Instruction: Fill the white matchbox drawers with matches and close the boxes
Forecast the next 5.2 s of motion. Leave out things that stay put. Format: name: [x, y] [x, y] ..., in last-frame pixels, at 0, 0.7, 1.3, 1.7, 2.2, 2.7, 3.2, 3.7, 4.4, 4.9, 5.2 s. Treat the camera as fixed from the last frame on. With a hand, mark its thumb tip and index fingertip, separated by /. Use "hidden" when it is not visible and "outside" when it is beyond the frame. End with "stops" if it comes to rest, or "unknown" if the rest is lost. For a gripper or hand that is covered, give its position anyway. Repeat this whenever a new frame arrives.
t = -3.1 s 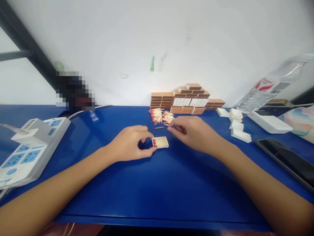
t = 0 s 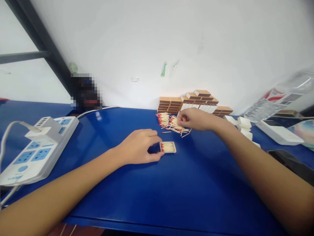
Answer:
red-tipped match: hidden hidden hidden [177, 122] [182, 129] [167, 143] hidden hidden hidden hidden hidden

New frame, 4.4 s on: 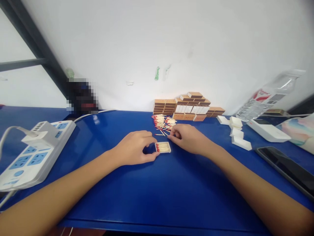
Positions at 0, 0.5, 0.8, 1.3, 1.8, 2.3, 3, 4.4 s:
red-tipped match: [160, 135] [160, 135] [159, 135] [158, 136] [159, 142] [161, 143] hidden hidden
right hand: [170, 135]/[176, 138] [160, 130]/[167, 135] [162, 132]/[165, 136] [161, 135]/[164, 137] [165, 139]/[168, 143] [166, 143]/[169, 147] [169, 138]/[174, 140] [181, 136]/[181, 135]

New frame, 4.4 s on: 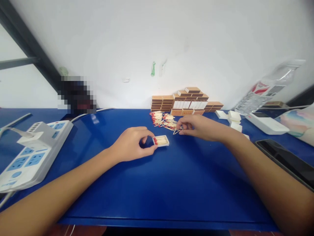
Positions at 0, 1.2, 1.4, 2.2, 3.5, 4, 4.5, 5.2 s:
white matchbox drawer with matches: [161, 141] [159, 141] [158, 136] [156, 132] [158, 140] [158, 140] [158, 136] [159, 141]
red-tipped match: [177, 131] [162, 131] [163, 131] [157, 129] [159, 138] [159, 139] hidden hidden
left hand: [155, 148]/[156, 142] [154, 147]/[154, 140] [154, 143]/[153, 137] [154, 138]/[152, 131] [154, 146]/[154, 139] [153, 146]/[154, 140] [154, 143]/[154, 136] [154, 146]/[155, 140]
right hand: [179, 133]/[179, 132] [165, 130]/[158, 130] [161, 126]/[161, 128] [157, 127]/[161, 130] [163, 138]/[163, 141] [164, 142]/[166, 144] [169, 127]/[172, 130] [187, 130]/[187, 130]

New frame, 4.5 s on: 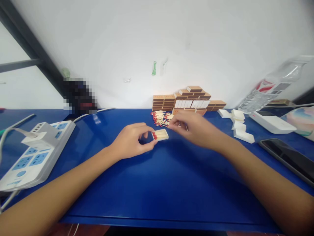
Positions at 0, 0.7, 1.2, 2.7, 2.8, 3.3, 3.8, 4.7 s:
red-tipped match: hidden [188, 129] [162, 136] hidden hidden hidden hidden hidden
red-tipped match: hidden hidden hidden [179, 125] [172, 127] [163, 142] hidden hidden
right hand: [171, 126]/[174, 130] [190, 129]/[190, 129] [167, 136]/[171, 139] [180, 125]/[185, 128] [176, 126]/[181, 129] [165, 140]/[169, 143] [173, 128]/[177, 131] [186, 115]/[191, 119]

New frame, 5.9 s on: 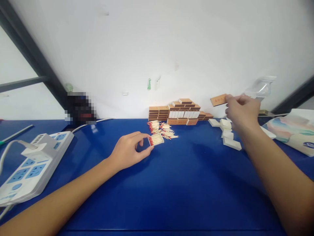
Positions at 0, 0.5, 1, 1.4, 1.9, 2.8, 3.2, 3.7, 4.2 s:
white matchbox drawer with matches: [156, 140] [153, 134] [153, 133] [151, 137] hidden hidden hidden hidden hidden
brown matchbox sleeve: hidden [166, 128] [165, 128] [158, 134] [157, 136] [155, 106] stops
left hand: [151, 147]/[151, 139] [149, 141]/[150, 131] [150, 140]/[150, 130] [152, 143]/[152, 131] [153, 146]/[152, 134] [158, 109]/[157, 108] [140, 134]/[141, 131] [146, 142]/[148, 139] [147, 144]/[149, 140]

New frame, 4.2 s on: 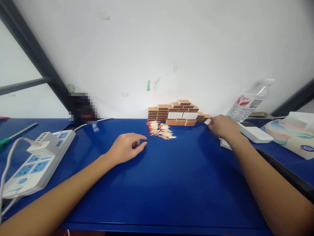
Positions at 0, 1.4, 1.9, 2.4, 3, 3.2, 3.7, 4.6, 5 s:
empty white matchbox drawer: [208, 121] [158, 155] [158, 153] stops
left hand: [145, 144]/[147, 141] [153, 162]/[157, 145] [153, 159]/[155, 152] stops
right hand: [209, 124]/[211, 127] [170, 138]/[167, 134] [170, 136]/[174, 138] [170, 137]/[171, 137] [173, 136]/[176, 138] [178, 134]/[180, 137] [177, 137]/[181, 140] [171, 138]/[174, 140] [172, 136]/[176, 139]

